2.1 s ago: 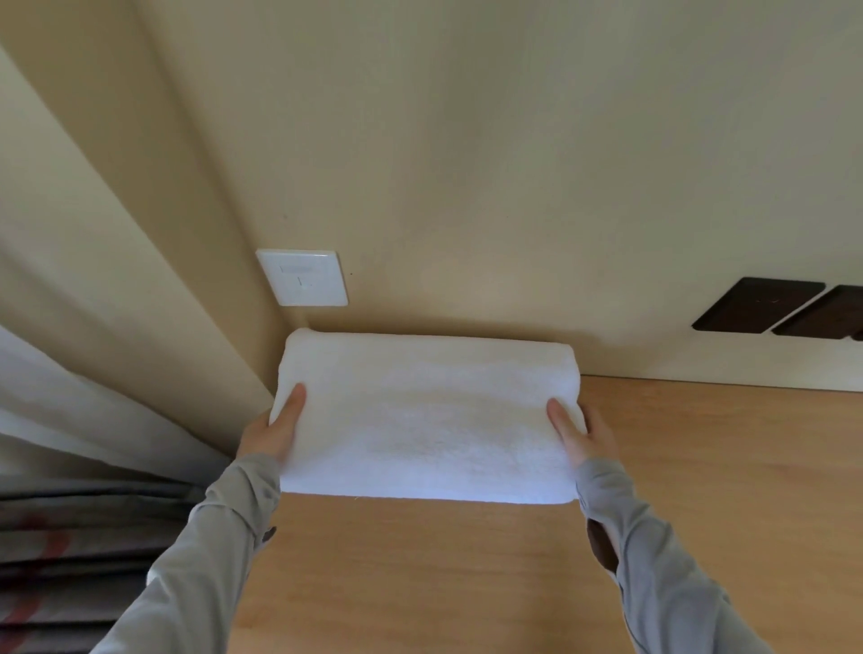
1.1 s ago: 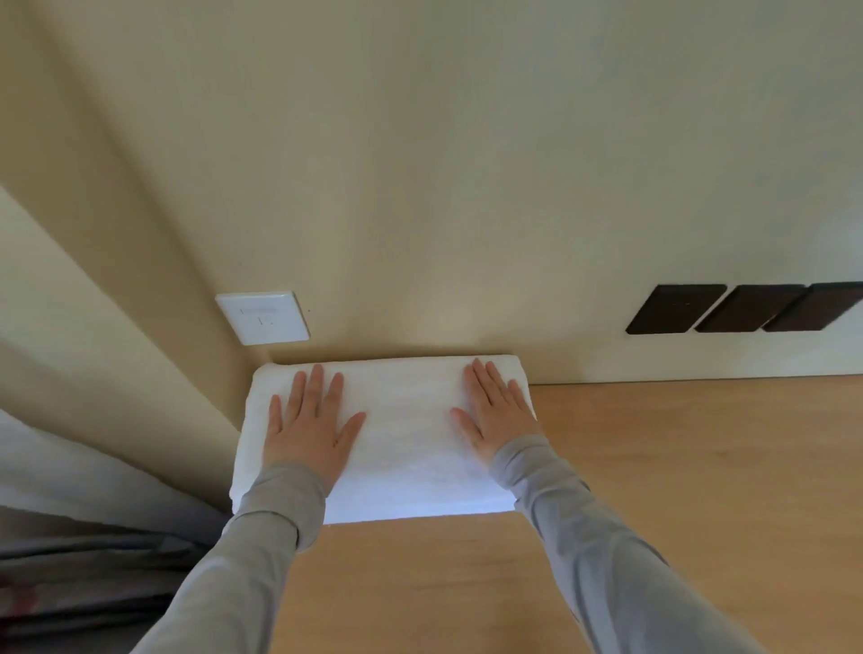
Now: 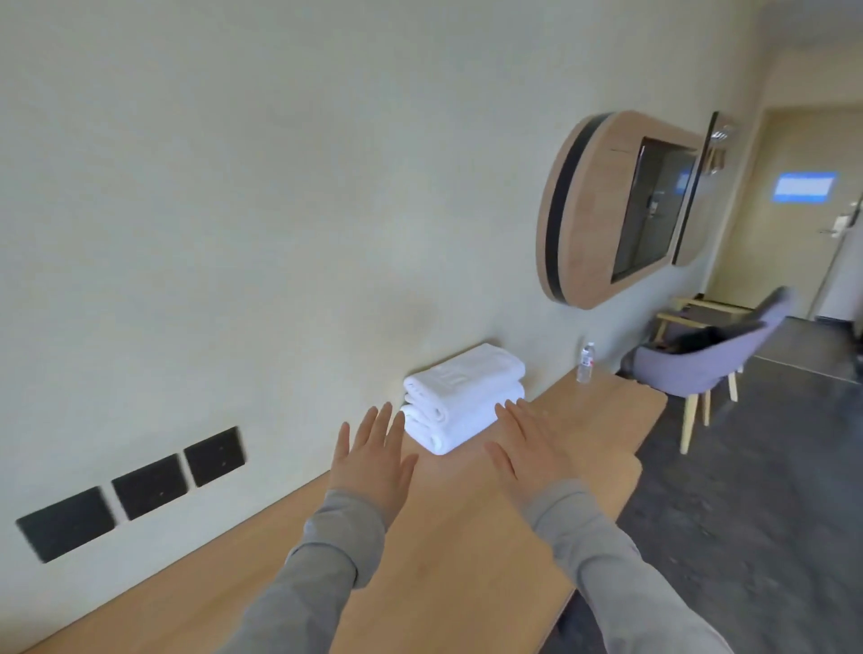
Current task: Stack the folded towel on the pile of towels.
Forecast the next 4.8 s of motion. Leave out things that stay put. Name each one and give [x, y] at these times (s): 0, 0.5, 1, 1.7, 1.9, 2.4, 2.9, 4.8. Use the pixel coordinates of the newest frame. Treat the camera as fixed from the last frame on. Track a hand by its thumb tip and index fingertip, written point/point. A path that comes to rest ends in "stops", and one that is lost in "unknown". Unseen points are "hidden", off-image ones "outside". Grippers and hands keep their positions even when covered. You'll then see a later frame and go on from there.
folded white towel with embossed lettering: [465, 378] [465, 378] [465, 378] [469, 380] [469, 378] [473, 367] [454, 347] outside
left hand: [414, 443]/[400, 401] [462, 364]/[449, 339] [469, 375]/[455, 360] [458, 383]/[461, 411] [450, 380]/[451, 405] [449, 378]/[458, 395] [426, 368]/[434, 385] outside
right hand: [489, 434]/[498, 396] [530, 360]/[531, 337] [517, 364]/[514, 350] [505, 372]/[507, 386] [500, 353]/[496, 377] [502, 343]/[497, 358] [484, 323]/[477, 332] unknown

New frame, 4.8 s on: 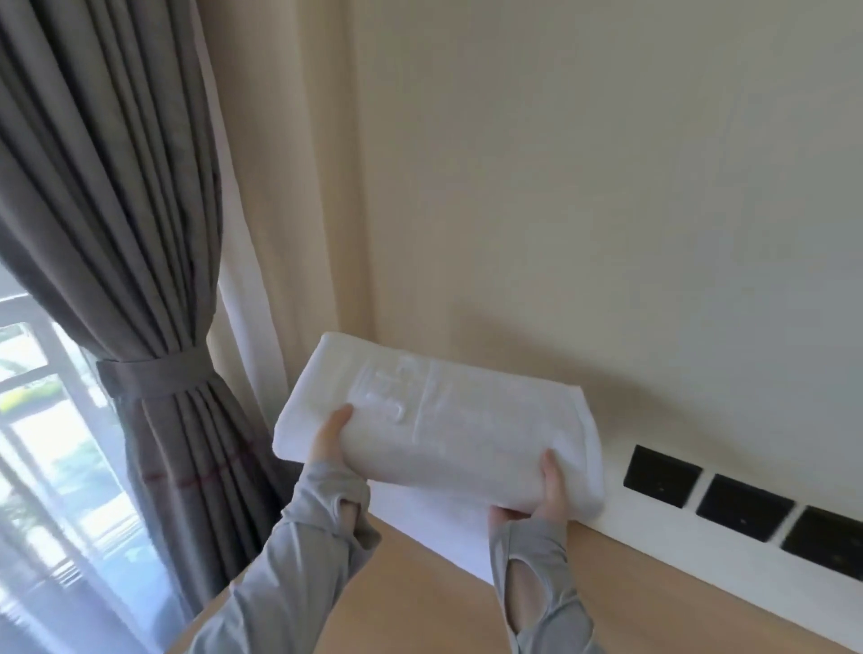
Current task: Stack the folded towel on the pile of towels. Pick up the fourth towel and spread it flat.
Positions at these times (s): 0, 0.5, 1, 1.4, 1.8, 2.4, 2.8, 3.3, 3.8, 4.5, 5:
folded white towel with embossed lettering: [442, 425] [428, 392] [421, 453] [427, 448] [427, 426] [428, 446] [416, 435] stops
left hand: [356, 404]/[351, 432] [372, 379]/[371, 391] [342, 423]/[353, 442] [376, 401]/[367, 426] [380, 382]/[376, 391] [381, 399]/[368, 414] [416, 424]/[421, 397] [401, 422]/[408, 397] [486, 411]/[501, 385] unknown

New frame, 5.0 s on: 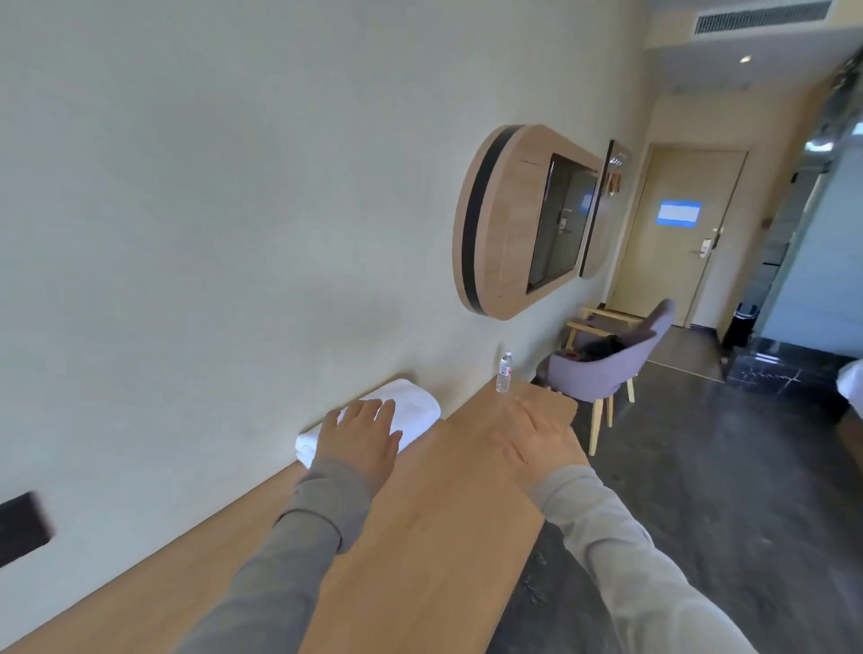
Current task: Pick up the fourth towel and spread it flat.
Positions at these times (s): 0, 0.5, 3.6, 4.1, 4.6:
folded white towel with embossed lettering: [388, 415] [388, 415] [158, 505] hidden hidden
left hand: [396, 425]/[392, 394] [342, 376]/[331, 358] outside unknown
right hand: [500, 435]/[504, 398] [423, 364]/[424, 345] [218, 408]/[212, 421] unknown

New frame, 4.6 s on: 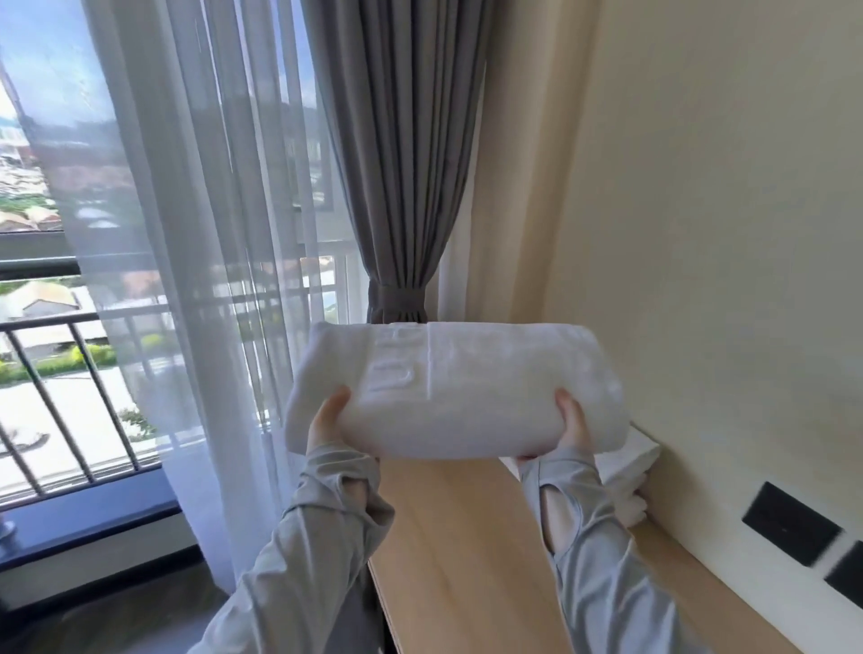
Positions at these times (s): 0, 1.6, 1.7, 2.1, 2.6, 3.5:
folded white towel with embossed lettering: [456, 390] [565, 385] [562, 383] [564, 383] [564, 389] [566, 390]
left hand: [356, 385]/[362, 405] [517, 355]/[518, 366] [511, 349]/[518, 365] [531, 337]/[525, 362] [528, 344]/[523, 356] [567, 361]/[579, 345]

